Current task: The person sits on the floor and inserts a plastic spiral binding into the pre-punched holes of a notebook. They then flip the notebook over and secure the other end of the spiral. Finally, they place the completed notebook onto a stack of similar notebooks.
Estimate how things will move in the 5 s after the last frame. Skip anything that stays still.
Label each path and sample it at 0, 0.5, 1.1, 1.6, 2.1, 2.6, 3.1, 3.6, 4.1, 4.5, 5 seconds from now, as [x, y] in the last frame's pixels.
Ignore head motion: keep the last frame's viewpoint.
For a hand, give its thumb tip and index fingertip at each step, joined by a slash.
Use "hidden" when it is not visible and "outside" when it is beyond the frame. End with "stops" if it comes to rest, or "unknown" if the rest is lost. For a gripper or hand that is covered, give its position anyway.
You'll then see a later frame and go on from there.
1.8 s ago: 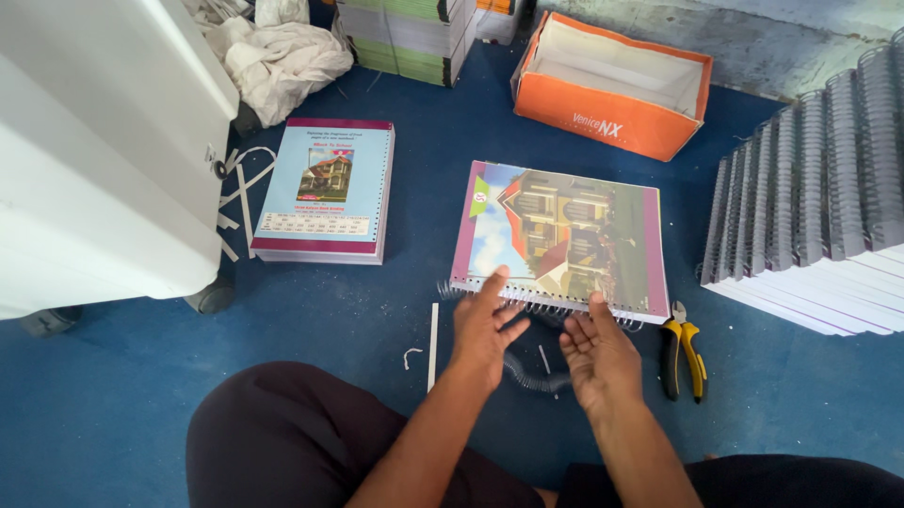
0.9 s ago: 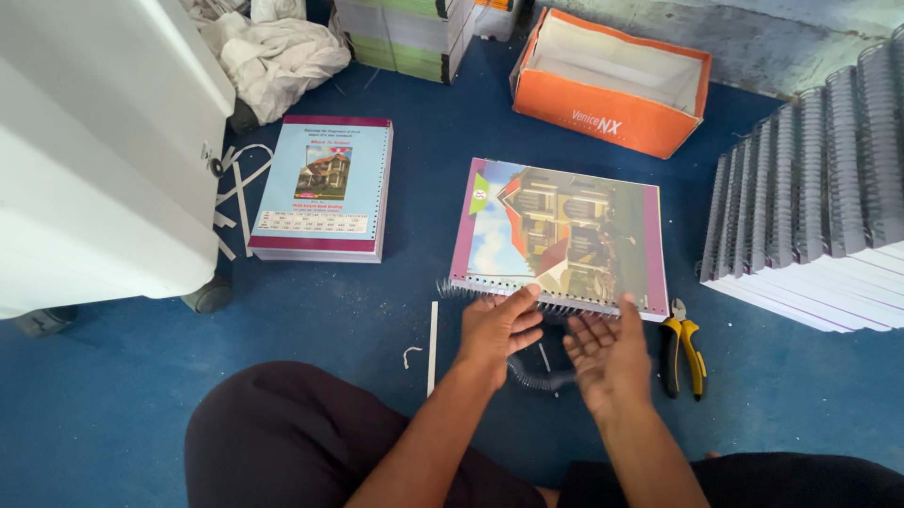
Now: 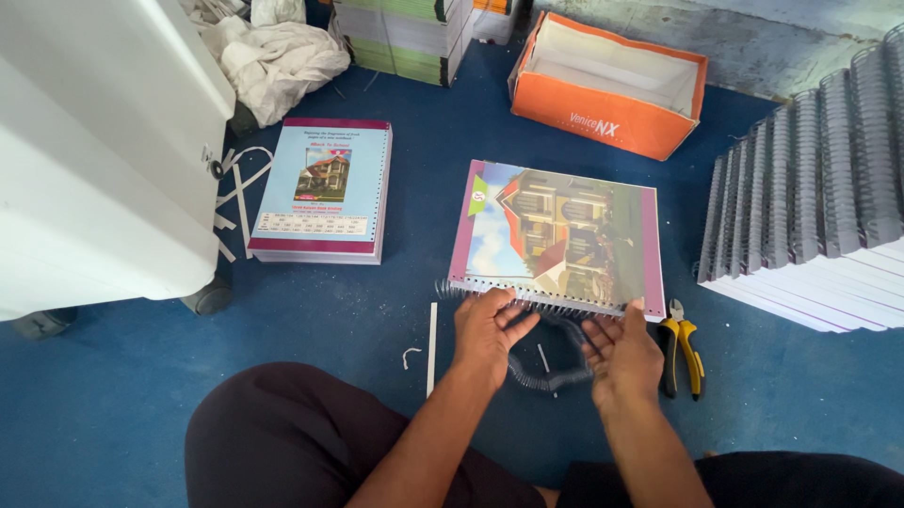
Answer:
left hand: [508, 293]/[505, 288] [506, 280]/[493, 295] [480, 281]/[470, 292] [502, 282]/[491, 283] [515, 282]/[507, 299] [479, 279]/[478, 297] [476, 285]/[481, 286] [462, 275]/[474, 278] [463, 269]/[470, 295] [512, 287]/[505, 284] [484, 287]/[490, 284]
right hand: [638, 303]/[609, 311] [634, 306]/[618, 301] [613, 302]/[593, 303] [594, 302]/[588, 304] [555, 306]/[561, 297] [563, 300]/[552, 299] [564, 290]/[554, 310] [582, 297]/[571, 305] [608, 302]/[590, 299] [608, 298]/[591, 306] [615, 296]/[599, 308]

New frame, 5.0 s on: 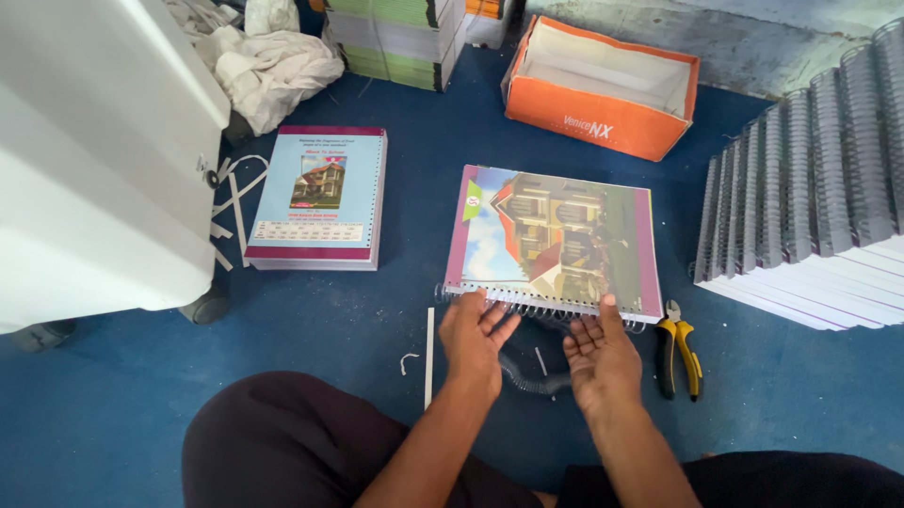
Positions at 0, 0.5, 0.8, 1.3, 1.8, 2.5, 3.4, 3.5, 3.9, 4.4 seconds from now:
left hand: [479, 291]/[485, 287] [481, 278]/[483, 292] [482, 280]/[479, 301] [480, 276]/[483, 296] [478, 282]/[485, 289] [488, 284]/[485, 299] [478, 293]/[476, 287] [480, 293]/[476, 293] [486, 277]/[492, 288] [499, 279]/[491, 301]
right hand: [610, 297]/[595, 309] [617, 301]/[600, 309] [636, 303]/[608, 311] [647, 311]/[616, 308] [639, 308]/[613, 312] [640, 307]/[611, 308] [595, 302]/[589, 306] [593, 305]/[588, 307] [587, 304]/[588, 307] [601, 306]/[597, 300]

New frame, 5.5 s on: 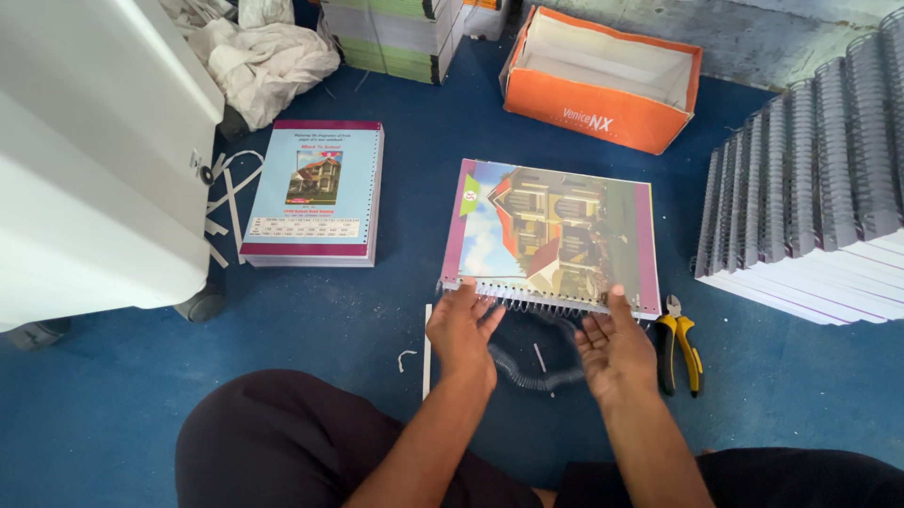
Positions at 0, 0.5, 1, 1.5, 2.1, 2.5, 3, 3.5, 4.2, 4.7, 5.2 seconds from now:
left hand: [470, 280]/[473, 285] [463, 273]/[477, 280] [470, 267]/[468, 299] [469, 272]/[469, 296] [504, 284]/[494, 295] [525, 290]/[523, 289] [519, 284]/[517, 296] [516, 282]/[515, 293] [499, 287]/[496, 289] [532, 300]/[515, 291] [528, 291]/[527, 299]
right hand: [615, 289]/[605, 300] [624, 303]/[611, 304] [613, 304]/[602, 300] [610, 296]/[594, 305] [608, 300]/[598, 301] [594, 296]/[591, 305] [607, 300]/[595, 305] [646, 301]/[612, 312] [640, 304]/[612, 310] [617, 297]/[609, 306] [626, 299]/[606, 306]

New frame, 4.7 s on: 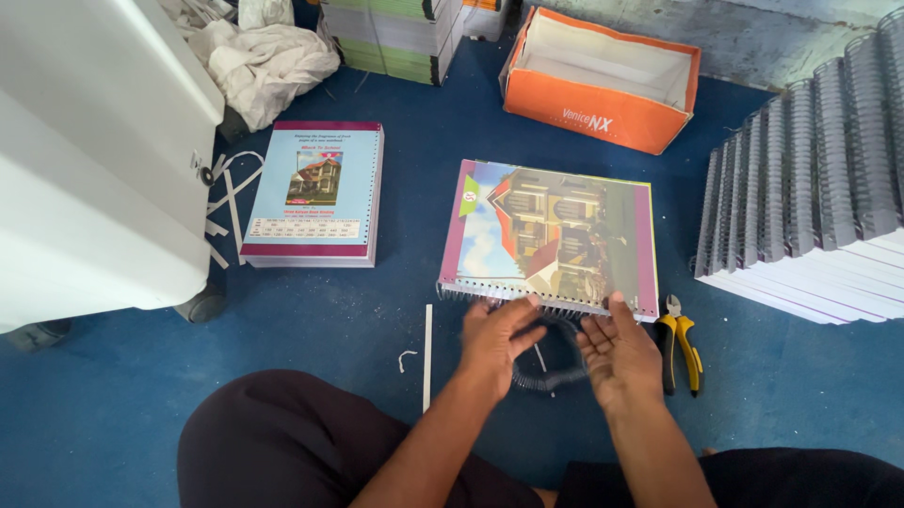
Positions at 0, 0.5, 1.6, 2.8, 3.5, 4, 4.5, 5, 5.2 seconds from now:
left hand: [531, 300]/[514, 291] [527, 291]/[526, 300] [467, 277]/[465, 293] [514, 290]/[512, 288] [525, 287]/[521, 300] [510, 286]/[510, 287] [510, 289]/[504, 286] [500, 288]/[498, 284] [500, 287]/[497, 283]
right hand: [616, 297]/[608, 306] [625, 299]/[605, 306] [565, 300]/[552, 301] [583, 292]/[573, 305] [626, 300]/[600, 303] [638, 307]/[607, 307] [644, 304]/[612, 315] [660, 311]/[626, 312] [659, 301]/[623, 318]

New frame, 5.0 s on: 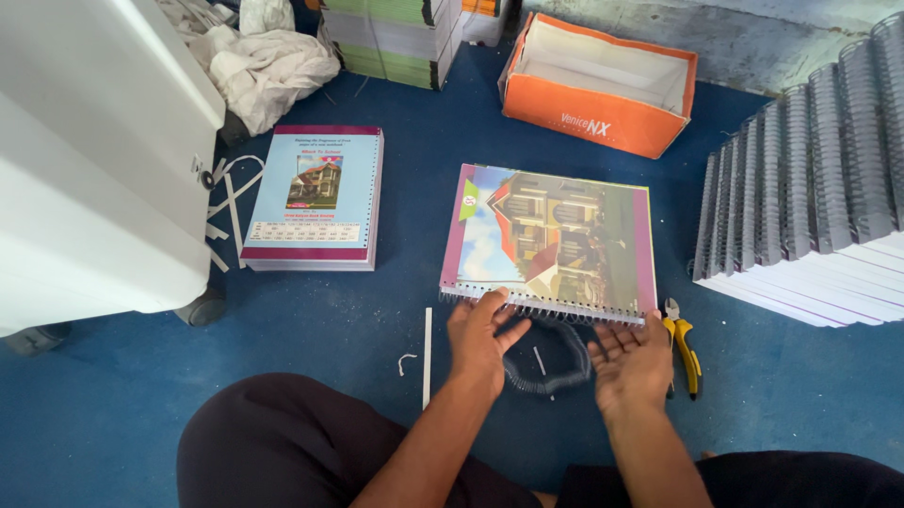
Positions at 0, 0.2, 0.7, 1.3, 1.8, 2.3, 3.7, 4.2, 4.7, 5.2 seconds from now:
left hand: [500, 291]/[498, 288] [500, 291]/[497, 287] [494, 292]/[490, 288] [518, 299]/[509, 289] [527, 295]/[517, 297] [537, 300]/[527, 309] [506, 297]/[506, 295] [493, 298]/[498, 293] [518, 292]/[513, 295] [532, 299]/[526, 300]
right hand: [659, 315]/[625, 315] [657, 305]/[623, 322] [659, 301]/[625, 310] [655, 295]/[628, 309] [605, 306]/[601, 308] [591, 309]/[589, 303] [654, 306]/[621, 304] [655, 301]/[617, 308] [651, 299]/[617, 311] [621, 300]/[604, 307]

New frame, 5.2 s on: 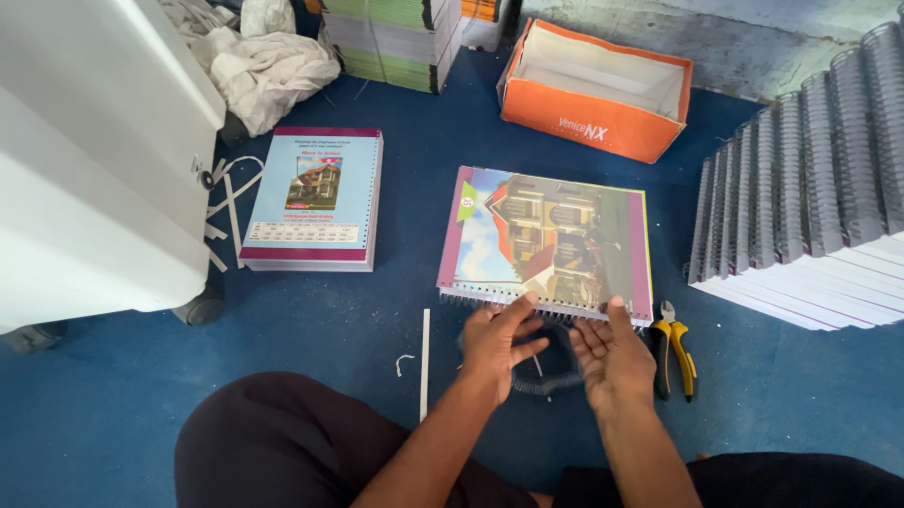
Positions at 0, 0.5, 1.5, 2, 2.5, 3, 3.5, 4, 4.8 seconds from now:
notebook with house picture cover: [545, 244] [544, 243] [542, 241] [542, 241] [542, 241] [542, 241] [552, 246] [582, 280] [556, 300]
clear plastic spiral binding: [542, 312] [541, 311] [539, 306] [539, 306] [539, 306] [539, 306] [553, 288] [591, 270] [573, 265]
bent clear plastic spiral coil: [531, 387] [531, 387] [499, 355] [415, 326] [400, 371] [371, 349] stops
left hand: [529, 300]/[523, 302] [536, 299]/[529, 313] [476, 370]/[474, 359] [386, 317]/[364, 304] [474, 355]/[469, 324] [443, 304]/[417, 251] [451, 275]/[447, 246] [471, 268]/[451, 240] [479, 280]/[470, 259]
right hand: [617, 302]/[601, 310] [604, 309]/[597, 309] [659, 305]/[654, 319] [642, 313]/[647, 312] [638, 314]/[659, 303] [622, 344]/[665, 284] [645, 308]/[659, 278] [704, 306]/[728, 281] [647, 307]/[673, 276]

